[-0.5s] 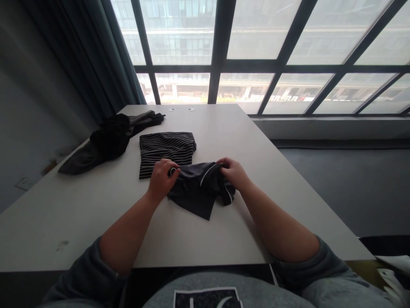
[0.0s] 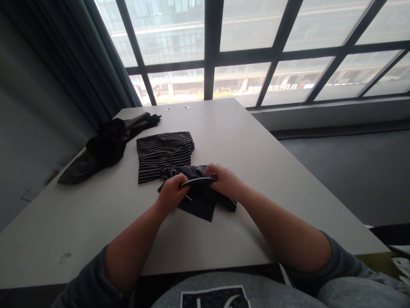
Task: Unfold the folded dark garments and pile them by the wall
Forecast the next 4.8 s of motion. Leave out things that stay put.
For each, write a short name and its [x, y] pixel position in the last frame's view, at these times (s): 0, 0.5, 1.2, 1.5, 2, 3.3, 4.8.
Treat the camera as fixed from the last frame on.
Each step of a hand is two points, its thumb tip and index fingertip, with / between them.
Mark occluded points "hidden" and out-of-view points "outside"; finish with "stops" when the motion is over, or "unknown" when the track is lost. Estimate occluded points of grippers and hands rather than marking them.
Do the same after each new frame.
dark gray garment with white piping: [200, 192] [195, 186] [200, 186] [198, 185] [195, 188] [206, 236] hidden
left hand: [190, 185]/[184, 189] [170, 169]/[167, 168] [194, 188]/[192, 173] [190, 183]/[193, 182] [183, 184]/[190, 181] [205, 234]/[205, 213] unknown
right hand: [210, 184]/[207, 180] [223, 170]/[226, 170] [217, 171]/[212, 163] [214, 176]/[205, 172] [207, 176]/[219, 183] [214, 162]/[210, 161] [208, 173]/[204, 175]

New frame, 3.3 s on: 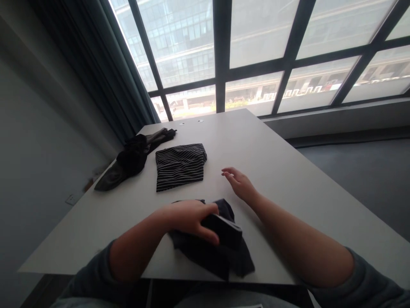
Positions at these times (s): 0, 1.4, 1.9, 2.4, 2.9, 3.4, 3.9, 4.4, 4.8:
dark gray garment with white piping: [215, 241] hidden [139, 153] stops
black garment with white stripes: [181, 166] [181, 166] [188, 162] [211, 189] [224, 182] [214, 177] [211, 177] [211, 175] [207, 172]
right hand: [225, 173]/[222, 171] [219, 183]/[216, 186] [217, 188]/[213, 188] [240, 170]/[235, 166] [247, 164]/[243, 164] [256, 160]/[255, 160] [267, 155]/[265, 153] [242, 186]/[234, 175] [262, 168]/[257, 163]

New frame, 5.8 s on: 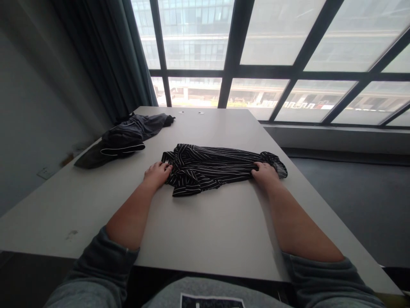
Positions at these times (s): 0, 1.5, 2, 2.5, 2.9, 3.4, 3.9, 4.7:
black garment with white stripes: [215, 167] [225, 171] [224, 174] [224, 174] [226, 172] [220, 174] [222, 172] [212, 196]
left hand: [173, 167]/[170, 166] [189, 184]/[189, 185] [184, 172]/[179, 176] [174, 165]/[172, 173] [180, 162]/[174, 166] [172, 174]/[177, 167] [187, 179]/[190, 167] [193, 177]/[196, 169]
right hand: [254, 170]/[255, 163] [213, 189]/[217, 190] [221, 174]/[231, 179] [224, 174]/[232, 177] [215, 179]/[226, 182] [221, 181]/[227, 180] [216, 194]/[203, 184] [218, 207]/[211, 205]

